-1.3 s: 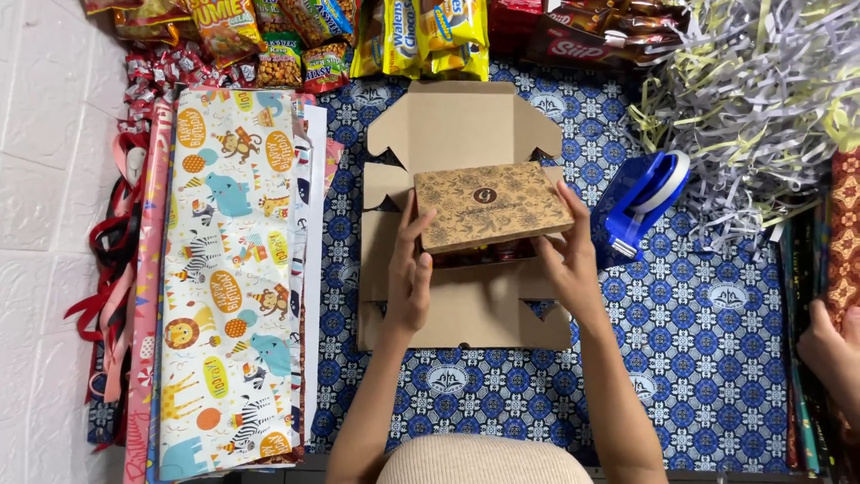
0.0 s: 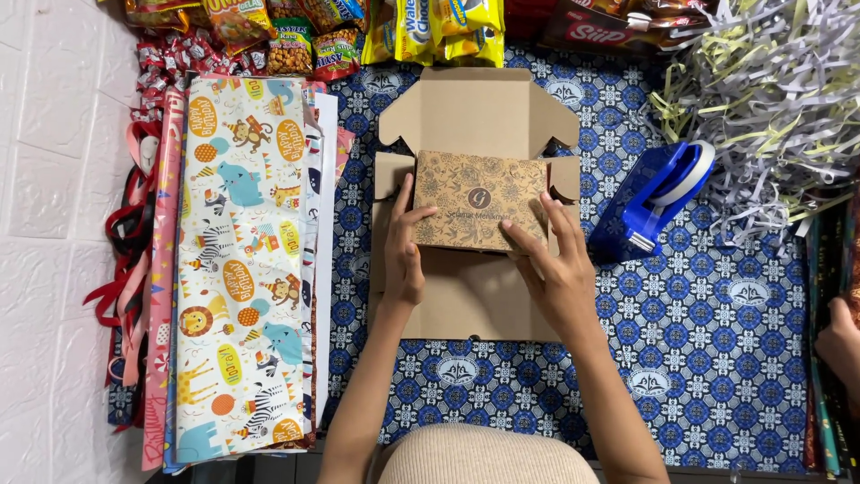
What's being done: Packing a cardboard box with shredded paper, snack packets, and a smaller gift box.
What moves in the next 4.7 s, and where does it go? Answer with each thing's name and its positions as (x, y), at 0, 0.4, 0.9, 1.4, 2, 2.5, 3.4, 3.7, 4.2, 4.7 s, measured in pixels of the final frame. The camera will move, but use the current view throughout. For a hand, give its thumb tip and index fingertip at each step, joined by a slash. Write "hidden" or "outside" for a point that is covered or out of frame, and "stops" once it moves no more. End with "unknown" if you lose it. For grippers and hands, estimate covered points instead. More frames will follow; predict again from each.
left hand: (408, 244)/(437, 209) (400, 243)/(445, 209) (396, 240)/(444, 208) (385, 230)/(425, 194) (414, 218)/(436, 182) (396, 214)/(438, 180) (449, 198)/(460, 171) (464, 203)/(468, 169) (422, 195)/(442, 166) (430, 198)/(439, 166)
right hand: (517, 249)/(509, 221) (509, 265)/(504, 229) (516, 257)/(504, 230) (531, 249)/(565, 199) (540, 222)/(549, 178) (543, 215)/(545, 179) (504, 202)/(511, 161) (490, 203)/(493, 165) (538, 201)/(559, 157) (535, 200)/(550, 165)

